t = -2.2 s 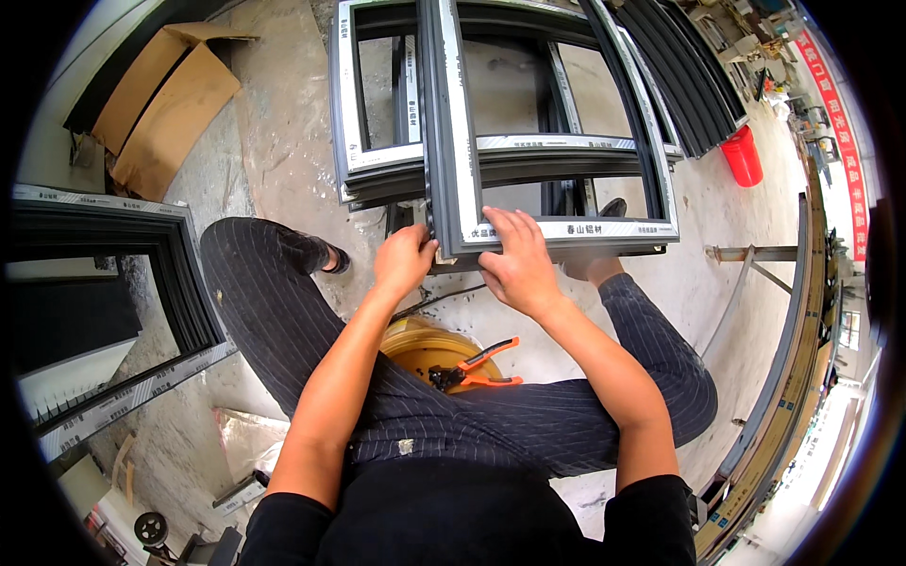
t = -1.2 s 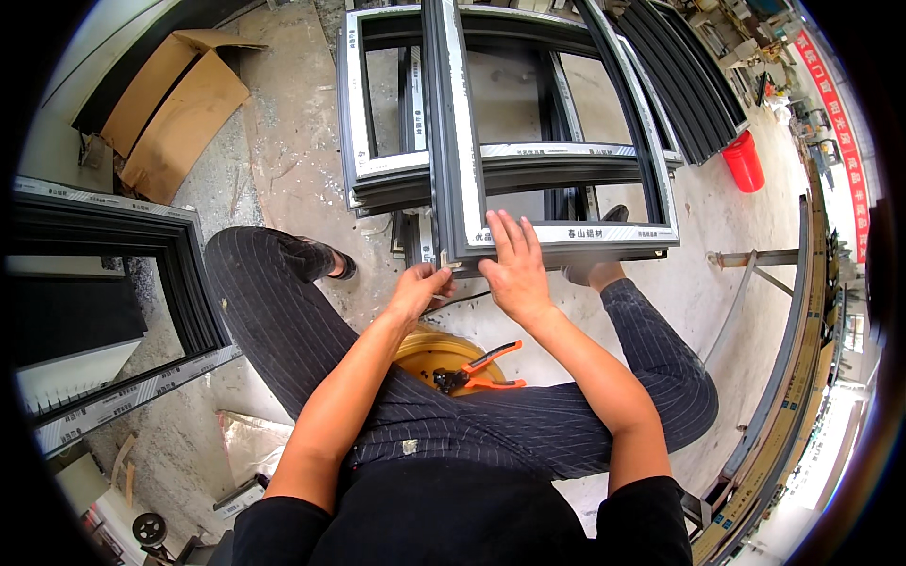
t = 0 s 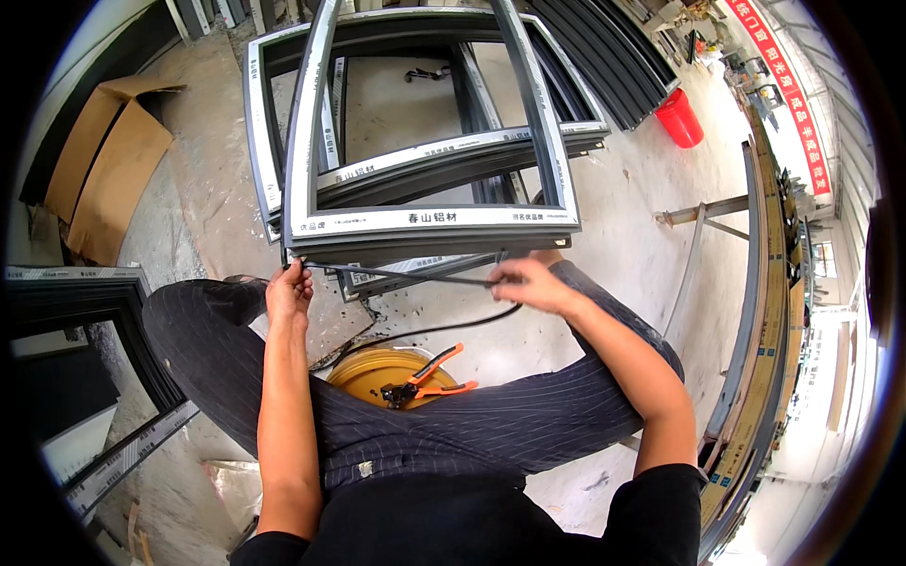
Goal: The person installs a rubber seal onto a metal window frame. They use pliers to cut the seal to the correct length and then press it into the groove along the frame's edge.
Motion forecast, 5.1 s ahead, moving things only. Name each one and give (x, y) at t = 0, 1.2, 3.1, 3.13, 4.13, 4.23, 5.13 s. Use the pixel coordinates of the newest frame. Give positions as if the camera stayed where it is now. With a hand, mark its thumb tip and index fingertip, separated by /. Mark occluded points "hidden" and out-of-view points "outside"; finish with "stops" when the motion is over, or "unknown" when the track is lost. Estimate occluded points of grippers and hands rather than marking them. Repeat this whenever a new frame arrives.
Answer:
orange-handled pliers: (422, 383) (422, 383) (422, 383) (409, 389) (401, 339) stops
black rubber seal strip: (396, 273) (418, 253) (345, 285) stops
left hand: (296, 258)/(298, 264) (322, 272)/(327, 279) (368, 319)/(360, 323) (367, 319)/(359, 322) (367, 308)/(361, 319) (368, 309)/(363, 319) (367, 328)/(360, 335)
right hand: (495, 291)/(491, 287) (494, 279)/(495, 272) (430, 387)/(425, 382) (424, 389)/(419, 385) (398, 358)/(391, 351) (400, 356)/(393, 349) (391, 363)/(388, 343)

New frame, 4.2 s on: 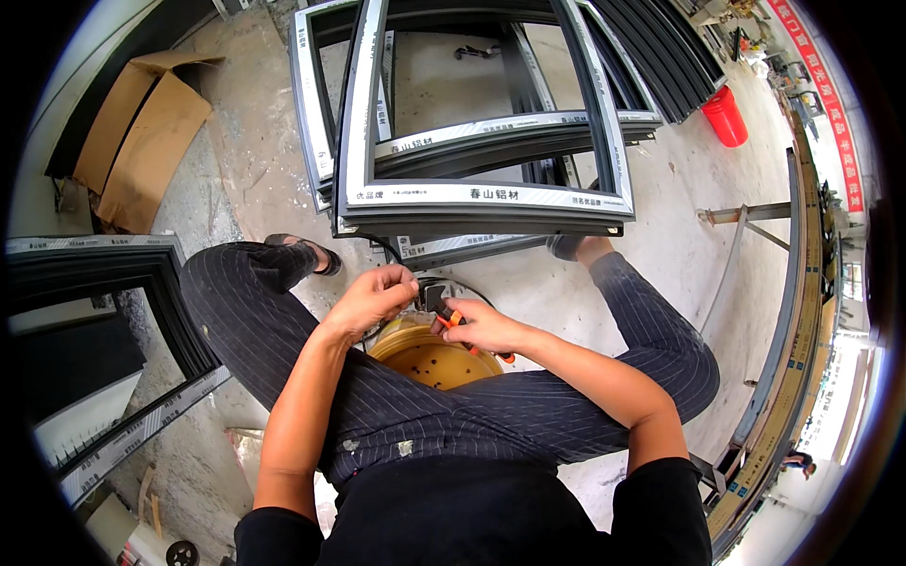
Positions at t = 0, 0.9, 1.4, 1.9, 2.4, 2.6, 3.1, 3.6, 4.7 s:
orange-handled pliers: (452, 317) (446, 321) (449, 322) (462, 315) (452, 373) (467, 373) stops
black rubber seal strip: (391, 255) (392, 256) (392, 257) (391, 258) (392, 249) (404, 251) (435, 235) (456, 230) (487, 230)
left hand: (419, 285)/(413, 294) (416, 304)/(408, 310) (417, 307)/(411, 313) (417, 301)/(410, 309) (424, 276)/(425, 271) (454, 283)/(459, 273) (361, 225)/(365, 229) (387, 225)/(391, 231) (444, 226)/(443, 230)
right hand: (446, 334)/(439, 327) (437, 341)/(433, 320) (438, 341)/(436, 322) (445, 327)/(456, 323) (453, 375)/(451, 351) (453, 316)/(458, 300) (515, 225)/(506, 233) (529, 224)/(528, 230) (535, 226)/(536, 239)

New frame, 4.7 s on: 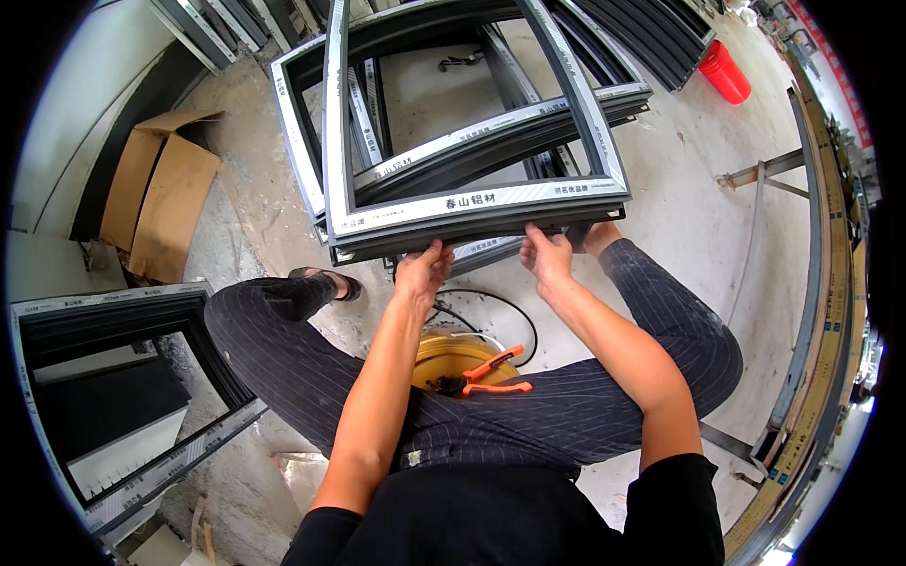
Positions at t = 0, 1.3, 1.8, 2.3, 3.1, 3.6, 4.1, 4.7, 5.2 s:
dark metal window frame with white tape: (460, 102) (458, 102) (452, 93) (440, 96) (451, 95) (454, 94) stops
left hand: (438, 240)/(440, 243) (446, 242)/(444, 245) (325, 271)/(331, 268) (349, 264)/(345, 264) (342, 264)/(342, 267) stops
right hand: (529, 224)/(533, 236) (504, 230)/(504, 242) (509, 226)/(509, 237) (487, 229)/(485, 240) (540, 225)/(537, 237) (542, 227)/(539, 240) (531, 229)/(526, 243) (540, 225)/(540, 235) (547, 222)/(546, 231)

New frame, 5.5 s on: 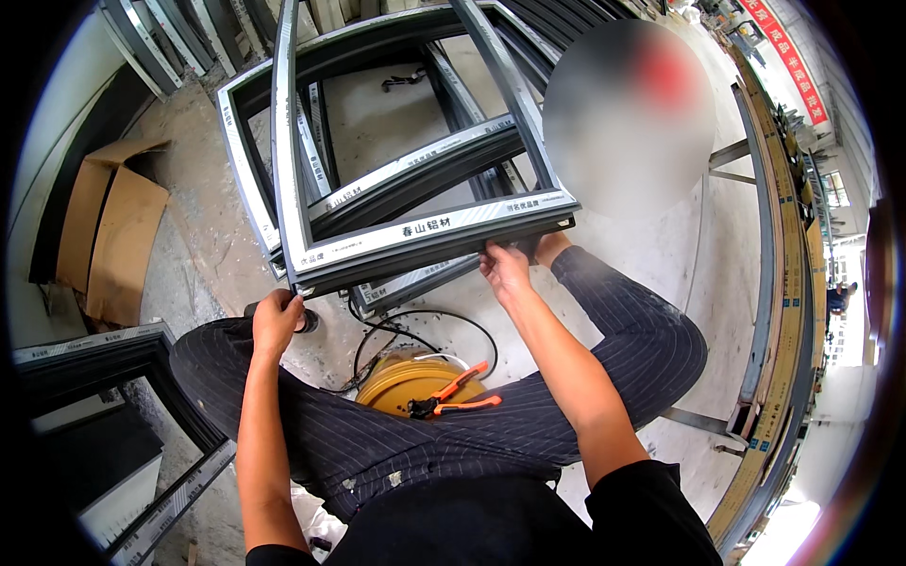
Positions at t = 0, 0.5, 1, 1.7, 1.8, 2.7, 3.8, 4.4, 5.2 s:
right hand: (488, 240)/(488, 242) (483, 244)/(476, 247) (478, 246)/(473, 247) (470, 249)/(467, 250) (469, 250)/(467, 250) (466, 248)/(464, 250) (433, 255)/(436, 263) (506, 239)/(508, 240) (511, 235)/(511, 238)

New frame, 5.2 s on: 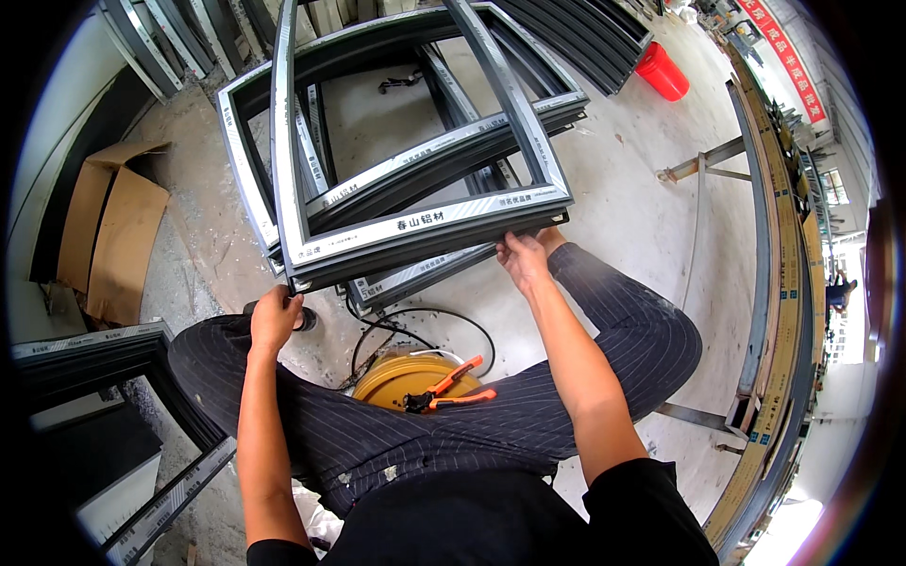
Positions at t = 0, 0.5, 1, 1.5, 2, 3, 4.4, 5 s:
dark metal window frame with white tape: (405, 113) (406, 115) (408, 110) (404, 109) (368, 106) (281, 128) (254, 157) (238, 183)
black rubber seal strip: (425, 253) (426, 255) (426, 253) (422, 251) (400, 260) hidden hidden hidden
left hand: (299, 297)/(289, 302) (299, 299)/(289, 301) (300, 298)/(290, 301) (299, 300)/(292, 300) (298, 310)/(291, 313) (238, 324)/(224, 320) (207, 270)/(194, 279) (187, 293)/(189, 295)
right hand: (507, 232)/(507, 234) (493, 236)/(493, 239) (436, 246)/(434, 252) (394, 257)/(394, 270) (415, 222)/(420, 205) (221, 292)/(245, 266) (287, 202)/(308, 197) (372, 145)/(401, 149)

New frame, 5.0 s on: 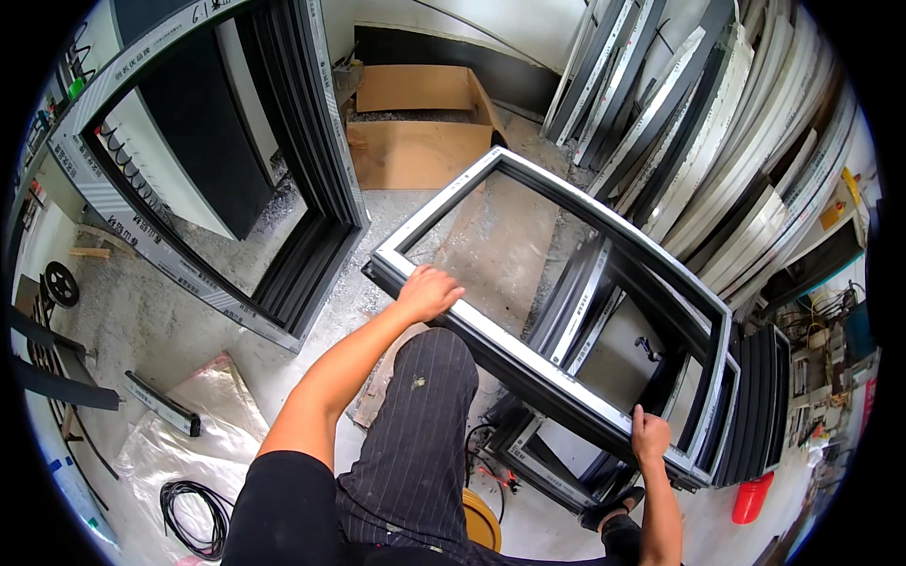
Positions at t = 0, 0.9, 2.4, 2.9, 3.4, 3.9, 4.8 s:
dark metal window frame with white tape: (559, 300) (517, 266) (262, 177) stops
orange-handled pliers: (507, 477) (507, 477) (507, 477) (507, 477) (507, 477) (507, 477) (497, 499)
long black rubber seal strip: (478, 456) (478, 456) (478, 456) (478, 456) (478, 456) (422, 450) (524, 427)
left hand: (462, 295)/(452, 291) (411, 324)/(398, 308) (184, 284)/(180, 267) (405, 294)/(411, 281) (549, 367)/(542, 366) (450, 422)/(448, 412) (559, 426)/(548, 426)
right hand: (640, 407)/(640, 423) (535, 319)/(561, 337) (543, 426)/(548, 425) (564, 463)/(574, 462) (489, 503)/(489, 504) (479, 474)/(474, 469) (512, 498)/(511, 491)

